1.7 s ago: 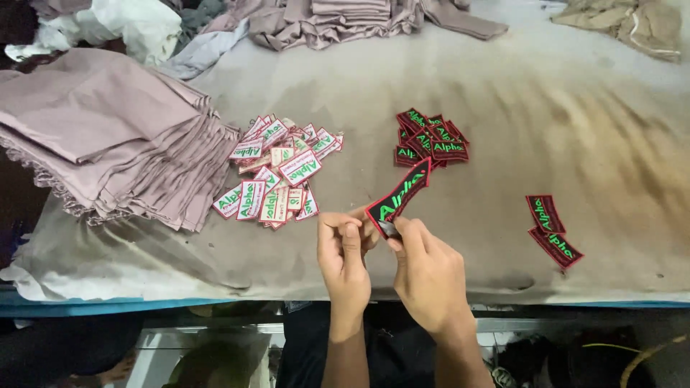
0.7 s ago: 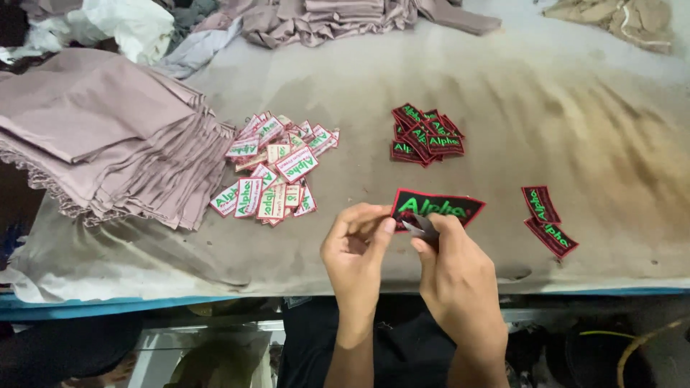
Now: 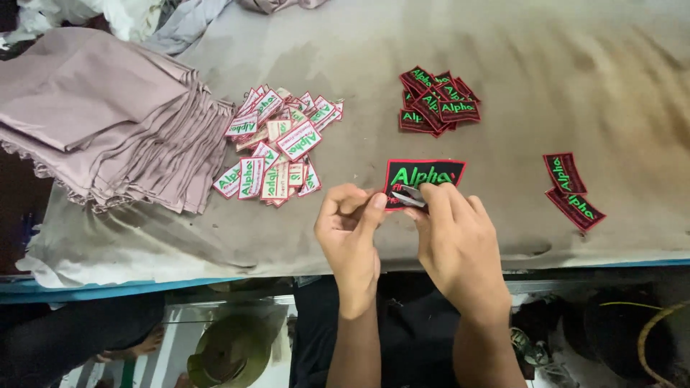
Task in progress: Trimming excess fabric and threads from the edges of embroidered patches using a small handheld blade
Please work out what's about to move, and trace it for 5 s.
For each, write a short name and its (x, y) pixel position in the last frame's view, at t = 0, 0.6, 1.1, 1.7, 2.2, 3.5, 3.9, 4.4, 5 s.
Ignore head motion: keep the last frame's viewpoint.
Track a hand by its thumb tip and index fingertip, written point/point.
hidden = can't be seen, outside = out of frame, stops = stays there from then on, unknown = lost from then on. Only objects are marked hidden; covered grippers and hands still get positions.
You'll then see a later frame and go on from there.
black Alpha patch with red border: (424, 182) (405, 182) (407, 177) (412, 180) (410, 193) (424, 180) (405, 188) (381, 180) (384, 179)
small metal thread snips: (412, 197) (394, 194) (402, 192) (418, 190) (415, 194) (488, 194) (470, 203) (415, 202) (412, 197)
left hand: (380, 196)/(364, 198) (369, 191)/(353, 189) (376, 189)/(383, 188) (390, 191)/(399, 192) (394, 193)/(404, 193) (375, 193)/(373, 195) (390, 200)/(399, 203) (365, 198)/(376, 209) (372, 199)/(388, 211)
right hand: (415, 207)/(421, 198) (391, 204)/(400, 189) (395, 200)/(402, 188) (417, 197)/(417, 188) (420, 198)/(411, 201) (438, 187)/(462, 179) (426, 196)/(458, 184) (415, 216)/(423, 205) (410, 209)/(415, 196)

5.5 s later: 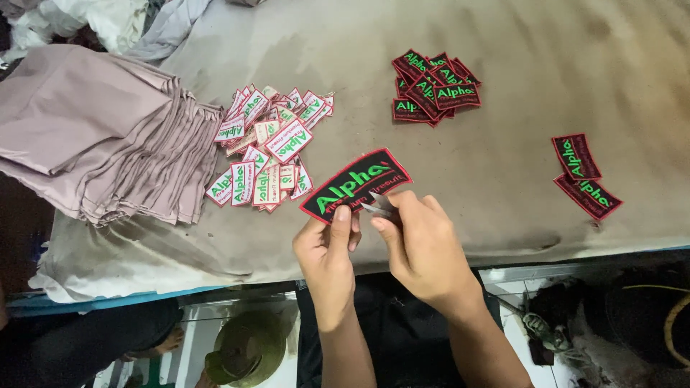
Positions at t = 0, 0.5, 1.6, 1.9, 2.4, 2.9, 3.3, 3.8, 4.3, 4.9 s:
black Alpha patch with red border: (356, 186) (359, 194) (347, 201) (333, 201) (333, 200) (328, 194) (332, 197) (331, 199) (330, 199) (331, 206)
small metal thread snips: (384, 209) (386, 214) (386, 213) (387, 205) (366, 215) stops
left hand: (343, 206)/(359, 224) (339, 213)/(358, 234) (355, 216)/(353, 228) (345, 211)/(347, 226) (344, 215)/(342, 227) (319, 217)/(334, 214) (325, 219)/(338, 228) (323, 222)/(336, 231) (323, 221)/(337, 231) (321, 221)/(334, 222)
right hand: (378, 220)/(381, 213) (381, 223)/(377, 217) (377, 223)/(386, 212) (390, 216)/(381, 209) (367, 224)/(369, 220) (365, 226)/(367, 213) stops

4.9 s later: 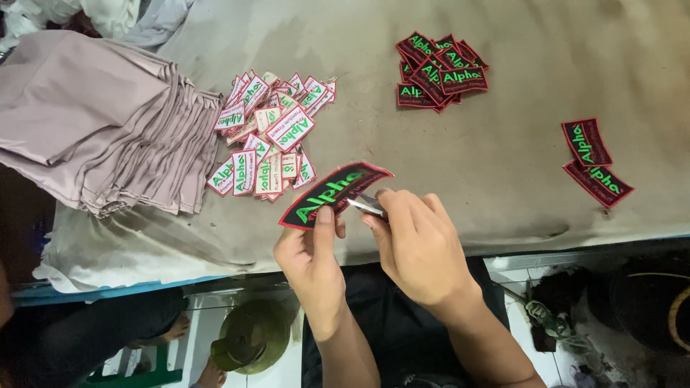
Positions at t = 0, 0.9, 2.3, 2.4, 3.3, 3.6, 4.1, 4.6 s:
left hand: (325, 209)/(338, 210) (329, 211)/(341, 216) (335, 208)/(343, 211) (335, 207)/(343, 209) (335, 206)/(337, 202) (330, 204)/(334, 209) (324, 212)/(329, 222) (326, 215)/(331, 219)
right hand: (369, 214)/(375, 202) (368, 212)/(375, 200) (370, 213)/(372, 204) (372, 214)/(370, 205) (374, 217)/(370, 212) (367, 220)/(374, 212) (367, 223)/(374, 221) (362, 223)/(373, 214)

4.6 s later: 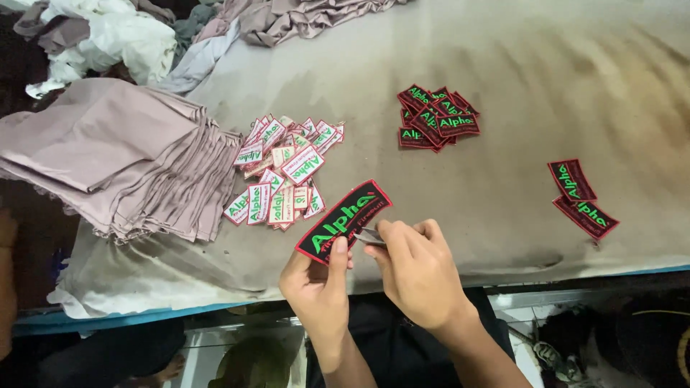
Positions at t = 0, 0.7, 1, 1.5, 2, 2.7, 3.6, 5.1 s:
black Alpha patch with red border: (344, 221) (350, 217) (347, 214) (368, 212) (370, 208) (363, 208) (372, 219) (361, 239)
small metal thread snips: (372, 237) (372, 242) (377, 240) (377, 232) (380, 233) (375, 236) (385, 222) (379, 232)
left hand: (340, 238)/(343, 242) (345, 235)/(350, 247) (339, 232)/(343, 241) (337, 233)/(362, 246) (345, 231)/(356, 235) (348, 231)/(356, 242) (358, 228)/(359, 227) (347, 233)/(358, 240)
right hand: (371, 246)/(380, 238) (376, 252)/(379, 244) (384, 244)/(390, 251) (377, 242)/(382, 232) (379, 244)/(385, 235) (377, 249)/(380, 238) (384, 234)/(391, 217) (379, 238)/(383, 225)

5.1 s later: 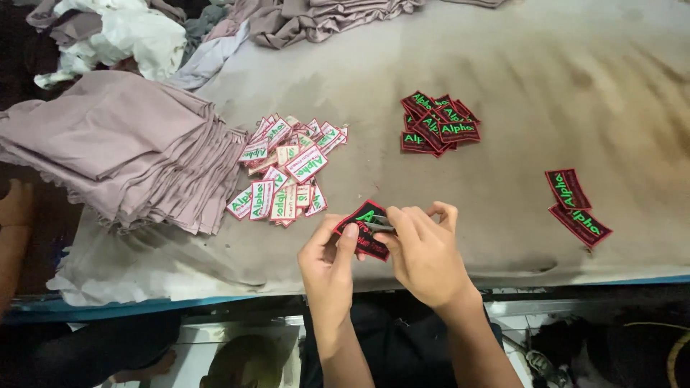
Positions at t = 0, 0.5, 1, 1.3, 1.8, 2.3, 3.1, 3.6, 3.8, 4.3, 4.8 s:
black Alpha patch with red border: (367, 230) (373, 231) (373, 232) (377, 224) (380, 202) (389, 204) (395, 209) (388, 207) (386, 207) (379, 212) (379, 215)
small metal thread snips: (383, 224) (387, 225) (384, 228) (390, 224) (397, 226) (401, 227) (395, 231) (398, 232) (396, 232) (388, 232) (392, 236)
left hand: (353, 223)/(363, 231) (365, 226)/(376, 231) (360, 224)/(371, 221) (360, 217)/(370, 227) (353, 218)/(345, 207) (362, 223)/(355, 218) (373, 232)/(372, 221) (361, 227)/(371, 223) (360, 228)/(370, 225) (362, 230)/(370, 233) (360, 228)/(370, 235)
right hand: (383, 229)/(387, 219) (392, 232)/(388, 224) (384, 236)/(386, 229) (398, 226)/(397, 231) (392, 239)/(402, 221) (396, 237)/(405, 221) (391, 239)/(401, 228) (394, 242)/(406, 229) (392, 242)/(402, 231) (387, 241)/(393, 233) (390, 244)/(397, 233)

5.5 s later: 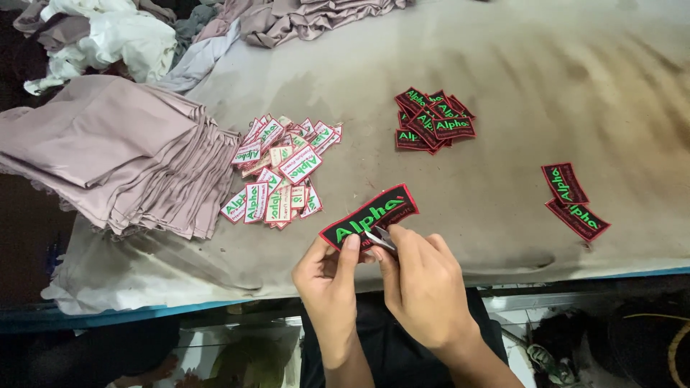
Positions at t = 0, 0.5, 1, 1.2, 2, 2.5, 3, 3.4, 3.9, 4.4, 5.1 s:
small metal thread snips: (383, 240) (384, 235) (386, 238) (382, 238) (379, 236) (377, 236) (378, 234) (388, 228) (387, 227) stops
left hand: (352, 236)/(360, 233) (358, 233)/(367, 240) (356, 235)/(367, 233) (353, 235)/(363, 233) (355, 232)/(362, 239) (360, 232)/(367, 237) (360, 230)/(367, 236) (346, 225)/(352, 228) (359, 224)/(358, 227) (357, 225)/(357, 235) (368, 225)/(368, 233)
right hand: (382, 250)/(386, 236) (384, 245)/(387, 234) (385, 246)/(392, 236) (381, 247)/(386, 239) (381, 245)/(381, 239) (382, 243)/(387, 249) (379, 242)/(384, 240) (382, 241)/(388, 221) stops

